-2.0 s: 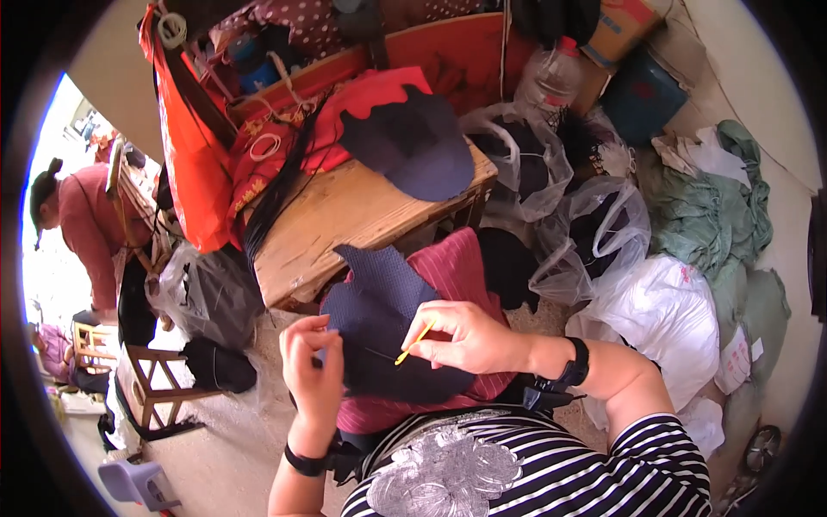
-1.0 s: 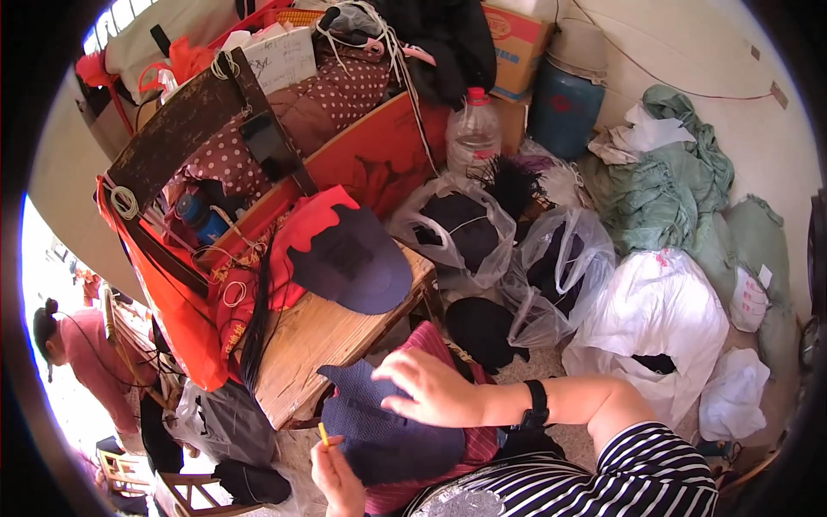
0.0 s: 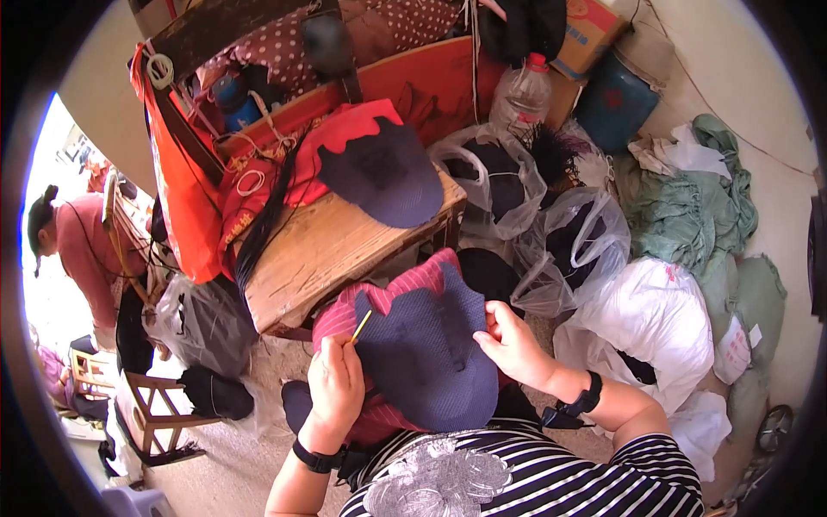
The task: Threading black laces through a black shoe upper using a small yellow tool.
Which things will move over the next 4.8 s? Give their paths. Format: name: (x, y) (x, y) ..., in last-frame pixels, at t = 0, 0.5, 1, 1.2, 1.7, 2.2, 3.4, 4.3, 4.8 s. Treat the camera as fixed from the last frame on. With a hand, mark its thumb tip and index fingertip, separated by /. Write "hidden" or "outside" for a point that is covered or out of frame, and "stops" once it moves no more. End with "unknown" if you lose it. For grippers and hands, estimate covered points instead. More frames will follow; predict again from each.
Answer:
dark knit shoe upper: (430, 352) (415, 350) (405, 337) (405, 335) (412, 331) (428, 334) (435, 332) (438, 333) (458, 327)
small yellow lacing tool: (360, 327) (388, 342) (395, 335) (400, 333) (398, 331) (413, 327) (457, 314) (585, 218) (652, 232)
black lace: hidden hidden hidden hidden (373, 388) hidden (423, 325) (470, 293) (504, 299)
left hand: (348, 348)/(349, 344) (369, 354)/(369, 348) (376, 342)/(376, 338) (383, 342)/(383, 339) (382, 339)/(382, 336) (413, 341)/(398, 331) (430, 344)/(400, 327) (423, 345)/(394, 332) (420, 346)/(392, 335)
right hand: (476, 335)/(478, 304) (418, 367)/(403, 305) (425, 365)/(410, 302) (427, 362)/(414, 299) (430, 343)/(431, 306) (431, 333)/(433, 314) (466, 312)/(481, 326) (563, 227)/(558, 224) (636, 229)/(629, 226)

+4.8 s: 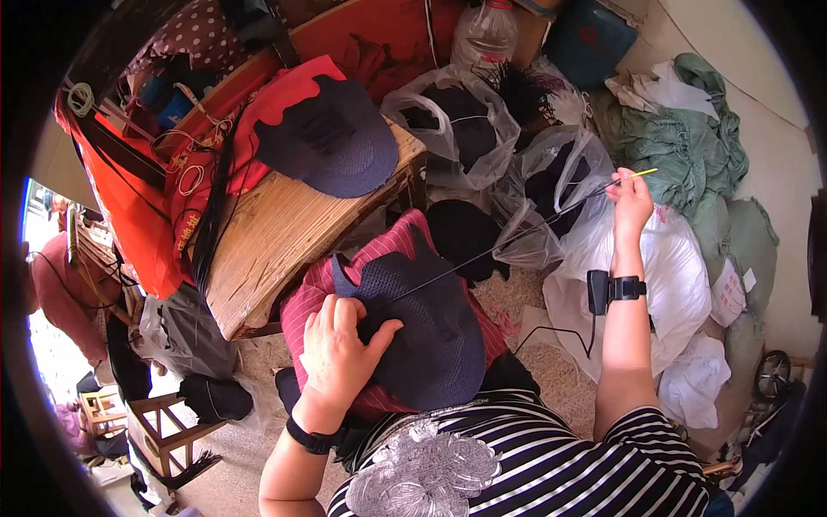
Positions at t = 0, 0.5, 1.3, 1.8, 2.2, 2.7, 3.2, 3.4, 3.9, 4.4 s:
dark knit shoe upper: (420, 323) (420, 323) (408, 324) (417, 330) (420, 327) (423, 324) (424, 329) (424, 328) (425, 336) (412, 354)
small yellow lacing tool: (642, 173) (463, 251) (396, 304) (401, 294) (408, 291) (410, 291) (423, 283) (431, 277) (444, 277) (433, 277)
black lace: (485, 253) (425, 293) hidden hidden hidden (392, 307) (393, 300) (395, 299) stops
left hand: (394, 325)/(360, 318) (395, 322)/(373, 295) (372, 312)/(377, 303) (381, 306)/(386, 300) (399, 303)/(401, 291) (396, 304)/(394, 292) (400, 312)/(388, 294) (403, 311)/(389, 292) (416, 315)/(399, 297) (396, 325)/(378, 312)
right hand: (623, 171)/(616, 167) (466, 282)/(450, 292) (421, 345)/(421, 336) (422, 314)/(426, 286) (417, 305)/(418, 285) (434, 271)/(430, 276) (446, 267)/(441, 273) (428, 280)/(427, 283) (443, 280)/(434, 276) (425, 272)/(423, 288)

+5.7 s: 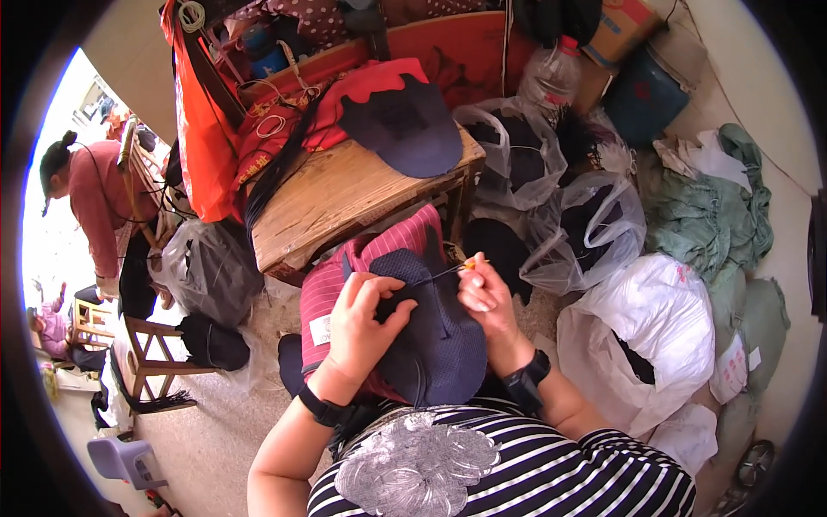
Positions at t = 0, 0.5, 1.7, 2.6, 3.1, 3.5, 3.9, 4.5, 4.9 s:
dark knit shoe upper: (429, 323) (426, 316) (418, 311) (419, 315) (421, 316) (423, 319) (421, 318) (415, 317) (410, 319)
small yellow lacing tool: (470, 264) (491, 228) (668, 198) (419, 297) (406, 301) (395, 313) (379, 325) hidden hidden
black lace: (429, 278) (449, 275) (526, 251) (408, 283) (402, 285) (406, 295) (402, 303) (391, 305) (366, 320)
left hand: (407, 304)/(396, 284) (409, 333)/(381, 267) (405, 326)/(350, 258) (405, 356)/(405, 334) (394, 316)/(382, 304) (385, 331)/(369, 336) (366, 349)/(353, 351) (380, 332)/(369, 324) (311, 366)/(302, 362)
right hand: (482, 252)/(471, 260) (501, 236)/(485, 247) (691, 200)/(682, 193) (440, 301)/(438, 295) (426, 296)/(433, 288) (413, 286)/(430, 284) (410, 292)/(429, 288) (402, 287)/(422, 286) (412, 283)/(420, 266)

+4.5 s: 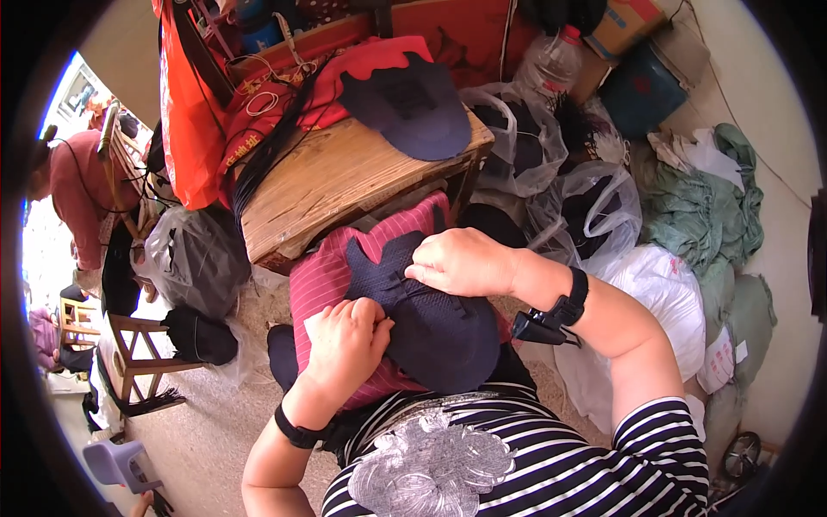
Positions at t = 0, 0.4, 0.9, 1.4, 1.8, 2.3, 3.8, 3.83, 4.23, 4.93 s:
small yellow lacing tool: hidden hidden hidden hidden (313, 376) (409, 309) (421, 306) (422, 305) (452, 296) (467, 292)
black lace: (398, 295) (371, 311) (332, 332) (328, 328) (365, 309) (353, 315) (384, 321) (384, 321) (412, 303) (418, 306)
left hand: (386, 323)/(374, 316) (311, 362)/(301, 358) (219, 380)/(213, 382) (217, 378)/(214, 382) (287, 342)/(282, 343) (379, 304)/(375, 298) (411, 316)/(404, 313) (414, 317)/(406, 309) (413, 323)/(397, 297) (415, 361)/(431, 333)
right hand: (411, 275)/(431, 274) (422, 271)/(428, 252) (443, 274)/(438, 253) (453, 292)/(433, 271) (462, 280)/(457, 268) (451, 288)/(449, 265) (440, 314)/(439, 292) (441, 309)/(440, 291) (474, 295)/(479, 285) (470, 290)/(454, 294)

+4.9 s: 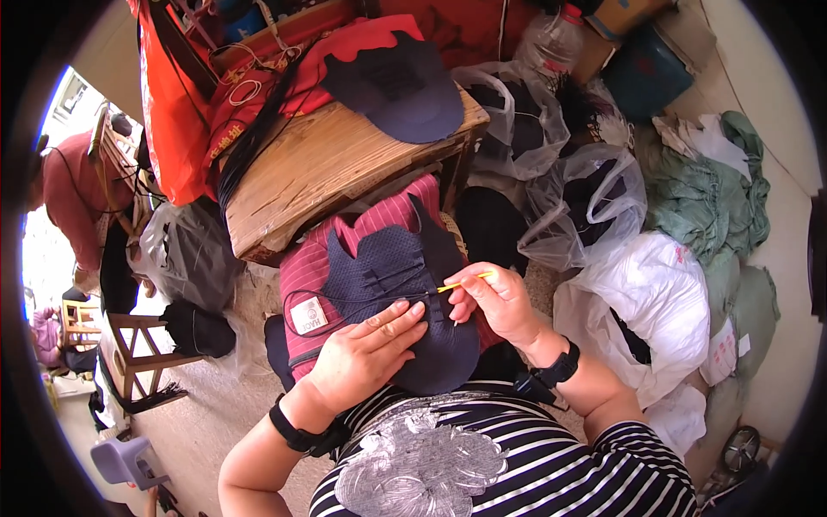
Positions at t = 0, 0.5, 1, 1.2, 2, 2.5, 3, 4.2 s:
dark knit shoe upper: (406, 295) (417, 290) (410, 294) (413, 293) (424, 293) (420, 293) (416, 293) (414, 306)
small yellow lacing tool: (463, 282) (488, 260) (494, 252) (508, 227) (615, 163) (446, 306) (413, 308) (396, 338)
black lace: (411, 296) (431, 292) (426, 287) (441, 282) (434, 278) (425, 282) (416, 278) (409, 318)
left hand: (408, 354)/(424, 325) (407, 360)/(427, 326) (409, 379)/(416, 348) (417, 378)/(424, 345) (415, 372)/(424, 346) (416, 380)/(418, 353) (421, 379)/(422, 353) (378, 364)/(372, 362)
right hand: (465, 279)/(449, 283) (504, 253)/(485, 252) (493, 253)/(471, 244) (505, 241)/(484, 235) (607, 180)/(596, 166) (468, 313)/(471, 308) (432, 313)/(434, 304) (412, 299)/(436, 300)

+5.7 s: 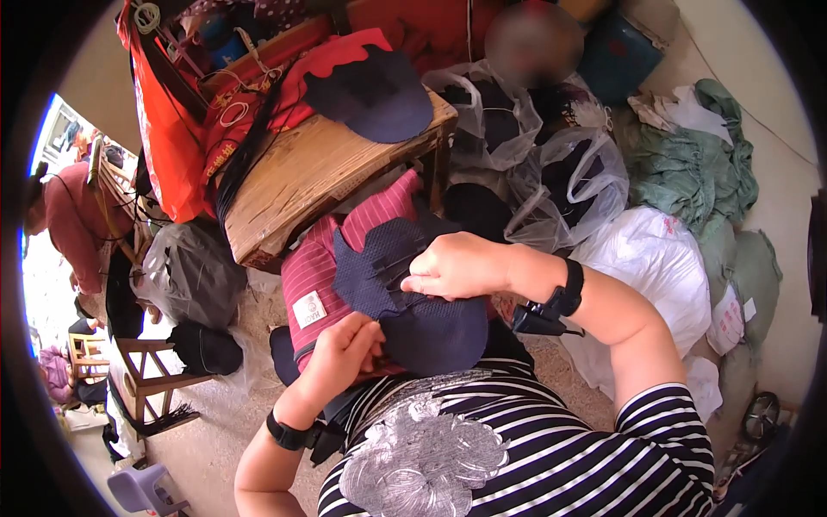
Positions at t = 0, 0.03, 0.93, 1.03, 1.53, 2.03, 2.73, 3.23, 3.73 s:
small yellow lacing tool: hidden hidden hidden hidden (334, 365) (412, 335) (450, 277) stops
black lace: (394, 305) (393, 306) (361, 329) (360, 330) (375, 315) (395, 300) (403, 284) (399, 281) (394, 277)
left hand: (376, 329)/(379, 339) (372, 330)/(374, 340) (264, 352)/(263, 347) (259, 355)/(257, 350) (330, 370)/(330, 367) (401, 362)/(409, 346) (407, 350)/(423, 317) (407, 353)/(425, 319) (411, 348)/(430, 320)
right hand: (406, 284)/(429, 285) (411, 283)/(433, 287) (456, 310)/(444, 276) (457, 312)/(435, 274) (435, 321)/(415, 289) (450, 332)/(436, 320) (480, 269)/(470, 265) (472, 269)/(463, 265) (471, 277)/(463, 271)

